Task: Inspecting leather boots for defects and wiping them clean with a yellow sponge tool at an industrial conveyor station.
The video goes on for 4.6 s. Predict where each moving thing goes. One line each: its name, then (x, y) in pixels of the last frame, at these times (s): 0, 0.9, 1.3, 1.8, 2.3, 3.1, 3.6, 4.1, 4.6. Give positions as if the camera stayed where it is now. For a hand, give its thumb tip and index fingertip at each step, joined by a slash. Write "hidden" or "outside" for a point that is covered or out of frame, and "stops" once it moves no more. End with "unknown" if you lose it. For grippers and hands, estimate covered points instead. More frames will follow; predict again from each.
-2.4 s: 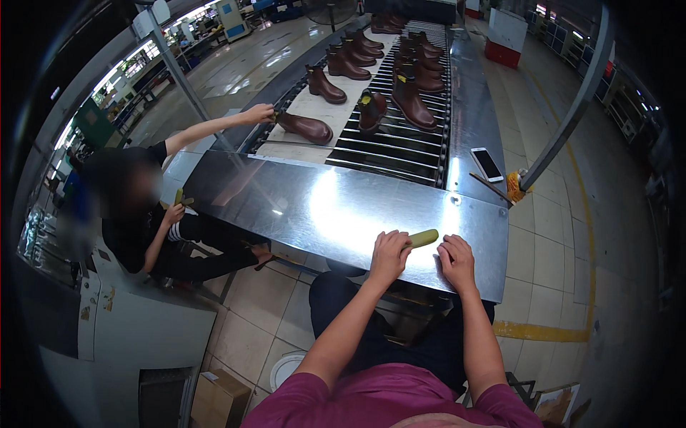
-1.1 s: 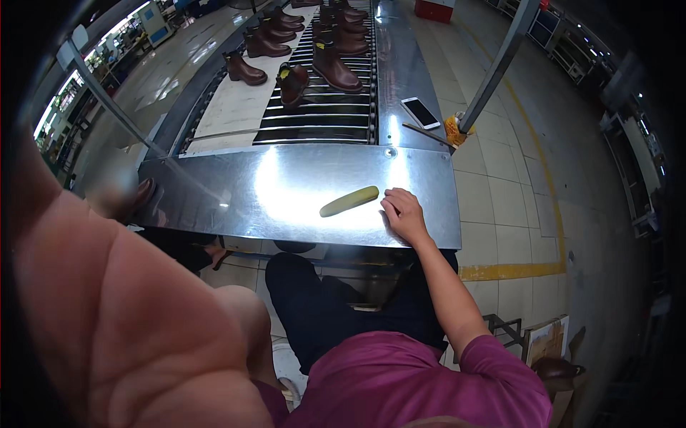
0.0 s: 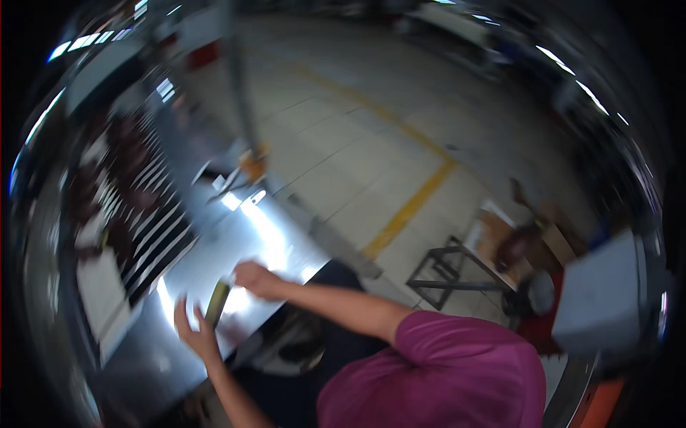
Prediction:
yellow-green oblong sponge tool: (217, 304) (229, 298) (226, 297) (226, 297) (226, 307) (195, 307) (201, 316) stops
left hand: (190, 312)/(178, 301) (221, 311)/(217, 297) (218, 309)/(209, 297) (223, 307)/(213, 302) (214, 310)/(203, 301) (230, 308)/(213, 299) (230, 304)/(218, 292) (229, 304)/(217, 296) (254, 308)/(236, 289)
right hand: (236, 290)/(235, 286) (235, 297)/(232, 282) (232, 288)/(239, 276) (235, 304)/(239, 295) (234, 295)/(234, 288) (240, 287)/(233, 276) (247, 283)/(243, 275) (246, 284)/(239, 273) (243, 285)/(231, 269)

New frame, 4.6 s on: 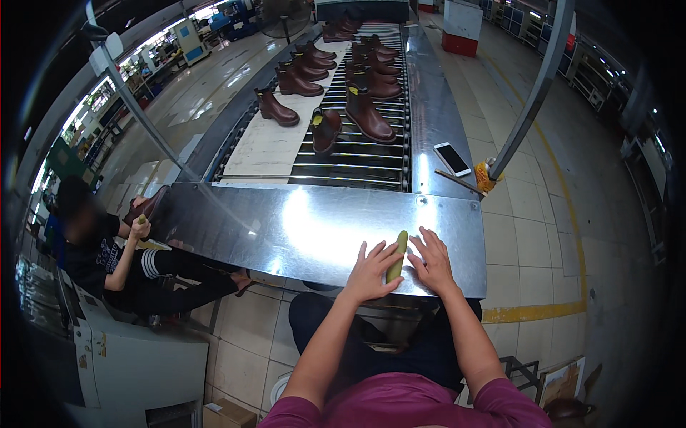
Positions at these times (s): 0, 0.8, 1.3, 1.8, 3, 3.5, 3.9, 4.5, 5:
yellow-green oblong sponge tool: (398, 257) (398, 254) (396, 243) (394, 247) (392, 246) (395, 251) (384, 248) (404, 232) (403, 246)
left hand: (400, 279)/(402, 254) (400, 273)/(395, 247) (394, 265)/(386, 246) (378, 253)/(372, 240) (387, 259)/(382, 245) (385, 257)/(377, 237) (385, 257)/(377, 239) (383, 255)/(380, 240) (387, 262)/(390, 245)
right hand: (410, 257)/(412, 238) (410, 259)/(412, 243) (406, 268)/(403, 257) (407, 264)/(406, 250) (405, 266)/(408, 251) (406, 261)/(411, 247) (409, 262)/(410, 248) (414, 252)/(421, 240) (411, 255)/(417, 236)

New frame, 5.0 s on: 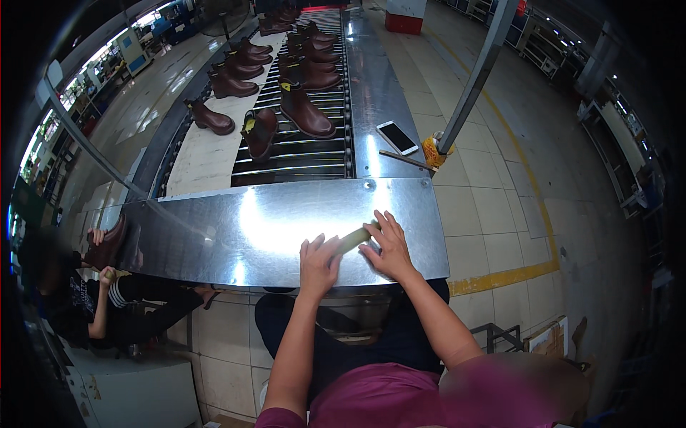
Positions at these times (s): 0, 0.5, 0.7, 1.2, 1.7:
yellow-green oblong sponge tool: (353, 240) (349, 247) (343, 248) (352, 220) (352, 246)

